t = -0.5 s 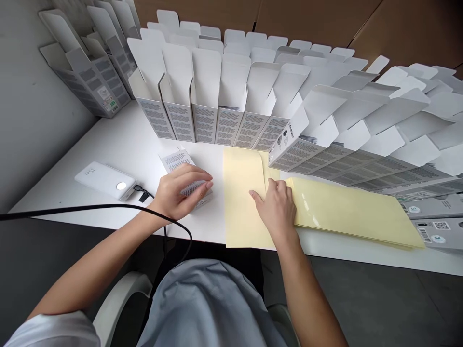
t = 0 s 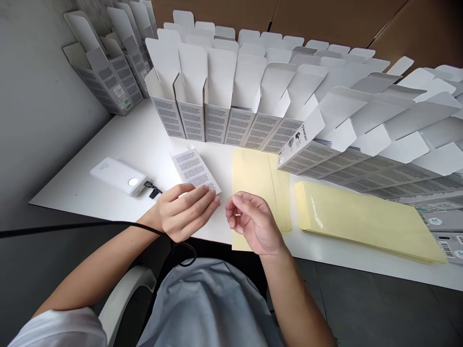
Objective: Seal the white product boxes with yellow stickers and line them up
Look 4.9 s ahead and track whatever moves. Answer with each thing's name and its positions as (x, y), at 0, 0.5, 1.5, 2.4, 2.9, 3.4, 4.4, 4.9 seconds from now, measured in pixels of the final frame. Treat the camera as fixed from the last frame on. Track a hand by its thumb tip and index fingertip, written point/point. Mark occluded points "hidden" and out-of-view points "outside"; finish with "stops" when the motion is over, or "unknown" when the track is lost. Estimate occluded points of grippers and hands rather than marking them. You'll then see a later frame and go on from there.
left hand: (205, 208)/(223, 208) (213, 207)/(213, 185) (211, 202)/(212, 185) (210, 202)/(211, 185) (210, 203)/(211, 186) (210, 204)/(212, 185) (209, 201)/(212, 183) (209, 203)/(210, 179)
right hand: (232, 196)/(228, 210) (233, 194)/(228, 202) (209, 199)/(209, 207) (208, 199)/(209, 208) (211, 197)/(215, 189) (200, 203)/(210, 191) (204, 197)/(212, 188) (208, 191)/(211, 187)

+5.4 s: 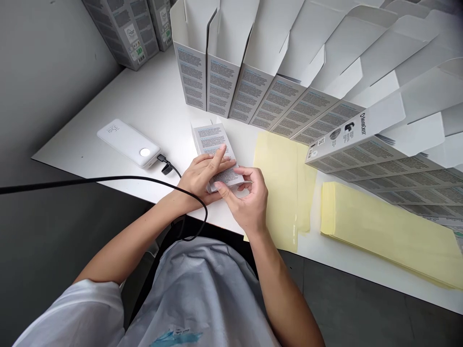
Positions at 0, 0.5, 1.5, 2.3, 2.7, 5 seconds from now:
white product box: (216, 154) (216, 155) (217, 159) (252, 170) (254, 183) hidden
white product box: (122, 31) (122, 31) (122, 31) (122, 31) (122, 31) (107, 2)
left hand: (232, 190)/(229, 146) (233, 193)/(230, 147) (227, 199)/(231, 151) (229, 205)/(230, 144) (228, 204)/(240, 155) (138, 8)/outside
right hand: (220, 181)/(234, 172) (233, 178)/(232, 175) (237, 176)/(236, 164) (241, 205)/(254, 172) (245, 200)/(257, 169) unknown

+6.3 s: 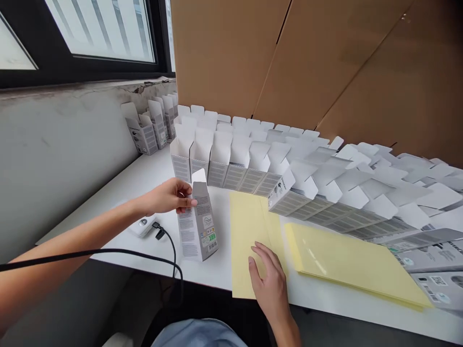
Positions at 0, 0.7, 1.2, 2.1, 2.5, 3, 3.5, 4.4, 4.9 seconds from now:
white product box: (197, 222) (210, 226) (216, 224) stops
yellow sticker sheet: (253, 241) (255, 244) (260, 254) (265, 244) (260, 283) (258, 257) (260, 257) (256, 262) (254, 264)
left hand: (202, 206)/(190, 205) (216, 200)/(208, 195) (240, 223)/(232, 203) (256, 239)/(241, 220) (264, 247)/(258, 237) (266, 245)/(263, 245) (265, 251)/(275, 251) (267, 242)/(269, 248) (265, 238)/(262, 244)
right hand: (254, 256)/(252, 246) (253, 240)/(269, 241) (270, 247)/(268, 235) (285, 244)/(309, 233) (268, 240)/(264, 237) (267, 245)/(266, 238) (279, 248)/(276, 257) (279, 245)/(277, 259) (270, 239)/(266, 244)

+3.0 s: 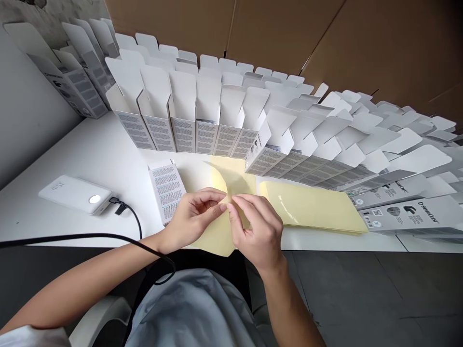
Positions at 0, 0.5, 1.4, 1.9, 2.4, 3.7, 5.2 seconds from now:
white product box: (167, 189) (167, 189) (167, 189) (167, 189) (167, 189) (162, 197) (160, 198)
yellow sticker sheet: (221, 220) (222, 219) (219, 225) (216, 227) (225, 216) (218, 200) (218, 200)
left hand: (230, 206)/(230, 206) (229, 212)/(241, 210) (232, 203)/(236, 208) (229, 199)/(229, 205) (216, 206)/(218, 206) (181, 225)/(177, 203) (181, 221)/(180, 203)
right hand: (233, 205)/(232, 199) (244, 207)/(242, 216) (246, 204)/(243, 217) (236, 199)/(231, 205) (247, 189)/(243, 196) (194, 212)/(190, 208) (186, 224)/(183, 222)

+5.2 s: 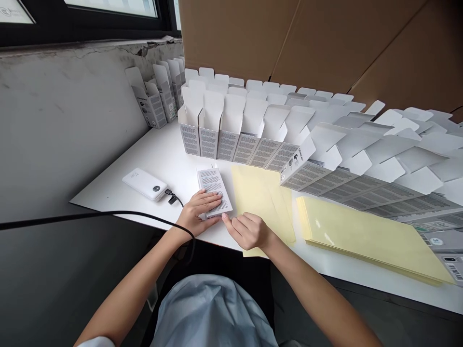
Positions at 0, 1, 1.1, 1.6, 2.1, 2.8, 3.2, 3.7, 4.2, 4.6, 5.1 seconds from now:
white product box: (214, 192) (213, 190) (213, 190) (214, 190) (215, 191) (216, 191) (215, 189) (215, 190) (214, 189) (215, 192) (240, 170)
left hand: (221, 218)/(223, 202) (220, 217)/(223, 201) (220, 217)/(223, 202) (221, 218)/(223, 201) (220, 216)/(222, 197) (221, 218)/(223, 197) (220, 218)/(223, 196) (220, 218)/(223, 196) (221, 220)/(223, 195) (209, 193)/(193, 179) (241, 188)/(236, 165)
right hand: (227, 221)/(224, 218) (220, 213)/(222, 211) (217, 214)/(223, 211) (224, 208)/(221, 205) (214, 209)/(221, 204) (227, 210)/(218, 205) (229, 211)/(217, 206) (221, 215)/(218, 205) (222, 202)/(224, 192) (225, 203)/(218, 199) (257, 211)/(255, 201)

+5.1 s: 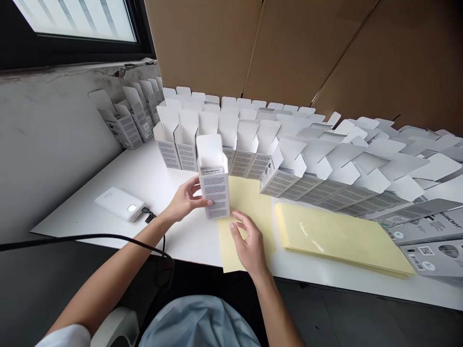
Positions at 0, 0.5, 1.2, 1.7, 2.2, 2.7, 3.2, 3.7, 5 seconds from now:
white product box: (214, 183) (261, 165) (261, 166) (261, 166) (261, 166) (261, 166) (261, 166) (263, 164) (267, 170)
white product box: (120, 125) (120, 125) (120, 118) (119, 122) (132, 164) (190, 210) (198, 205) stops
yellow sticker sheet: (242, 220) (242, 220) (242, 220) (242, 220) (242, 220) (242, 220) (242, 223) (241, 239) (251, 266)
left hand: (214, 202)/(212, 178) (254, 182)/(251, 163) (131, 126)/(126, 119) (118, 126)/(114, 127) (117, 166)/(105, 161) (190, 193)/(181, 196) (207, 178)/(206, 175) (254, 183)/(245, 181) (247, 252)/(245, 251)
right hand: (233, 223)/(232, 213) (249, 229)/(247, 222) (248, 229)/(246, 225) (249, 227)/(245, 225) (252, 230)/(248, 226) (248, 225)/(256, 220) (243, 224)/(256, 219) (244, 239)/(256, 233) (289, 254)/(285, 233)

